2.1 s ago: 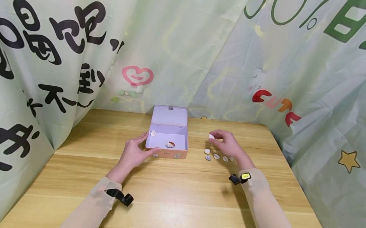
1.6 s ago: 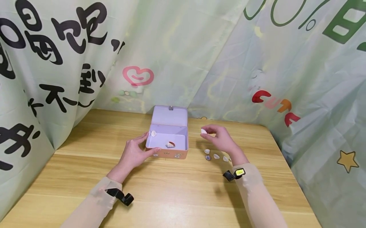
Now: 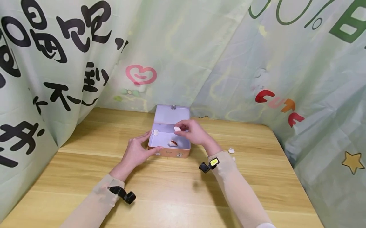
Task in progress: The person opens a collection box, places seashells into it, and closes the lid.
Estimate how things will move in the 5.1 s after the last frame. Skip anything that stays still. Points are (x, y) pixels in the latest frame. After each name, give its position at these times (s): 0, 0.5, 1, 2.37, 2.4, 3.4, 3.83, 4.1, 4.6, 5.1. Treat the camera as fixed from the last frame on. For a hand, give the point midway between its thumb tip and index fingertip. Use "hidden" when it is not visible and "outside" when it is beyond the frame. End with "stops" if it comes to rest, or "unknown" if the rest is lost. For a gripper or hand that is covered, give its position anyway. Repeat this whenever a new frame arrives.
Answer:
small white seashell: (177, 129) (170, 131) (166, 133) (162, 138) stops
white oval seashell: (231, 151) (231, 151) (231, 151) (231, 151) (231, 151) (231, 151) (231, 151) (231, 151) (232, 148) (233, 144)
right hand: (178, 131) (172, 134) (168, 137) (190, 131) (191, 131) (226, 139) (233, 146) (234, 149) (234, 150) (235, 144)

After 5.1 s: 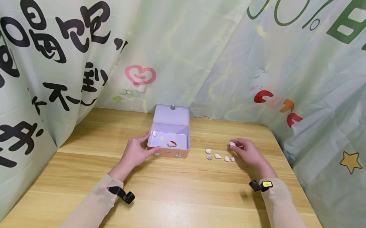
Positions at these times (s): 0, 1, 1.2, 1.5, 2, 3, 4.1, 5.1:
white oval seashell: (232, 144) (221, 134) (216, 132) (208, 130) (197, 128) (177, 128) (163, 133) (160, 141)
right hand: (235, 144) (223, 134) (218, 133) (210, 131) (199, 130) (179, 130) (164, 135) (175, 133)

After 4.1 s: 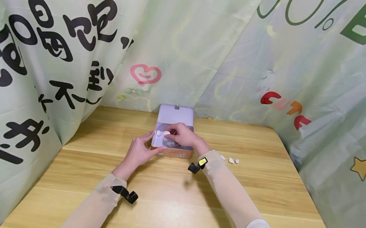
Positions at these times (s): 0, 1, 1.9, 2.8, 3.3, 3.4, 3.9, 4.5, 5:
white oval seashell: (167, 133) (164, 141) stops
white rounded seashell: (213, 152) (213, 152) (213, 152) (213, 152) (213, 151) (213, 151) (213, 145) (203, 135) (192, 132)
right hand: (168, 136) (179, 133) (210, 139) (216, 151) (215, 153) (215, 153) (214, 148) (204, 138) (194, 134)

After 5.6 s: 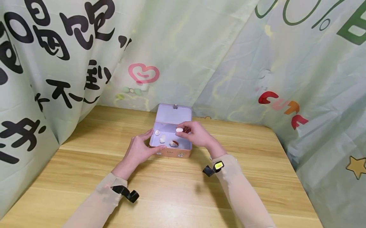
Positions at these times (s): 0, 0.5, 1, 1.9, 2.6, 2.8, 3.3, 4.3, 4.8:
white rounded seashell: (180, 130) (173, 131) (169, 133) (169, 140) stops
right hand: (180, 133) (174, 135) (169, 137) (172, 134) (198, 134) (205, 139) (217, 147) (223, 160) (223, 154)

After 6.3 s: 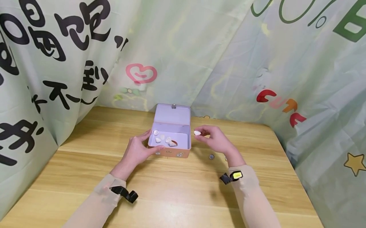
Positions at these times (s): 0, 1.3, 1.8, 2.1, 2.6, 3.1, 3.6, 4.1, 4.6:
white teardrop seashell: (197, 133) (179, 131) (175, 130) (172, 131) (170, 132) (166, 138) stops
right hand: (199, 135) (181, 133) (177, 133) (174, 134) (172, 136) (175, 134) (192, 135) (210, 143) (215, 152)

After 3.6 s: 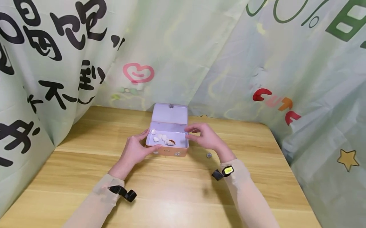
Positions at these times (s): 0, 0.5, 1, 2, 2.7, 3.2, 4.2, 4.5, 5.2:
grey-purple seashell: (209, 155) (209, 155) (209, 155) (209, 154) (210, 155) (210, 156) (208, 138) (203, 133) (189, 128)
right hand: (190, 134) (208, 141) (213, 150) (211, 155) (213, 157) (213, 157) (211, 139) (206, 134) (193, 129)

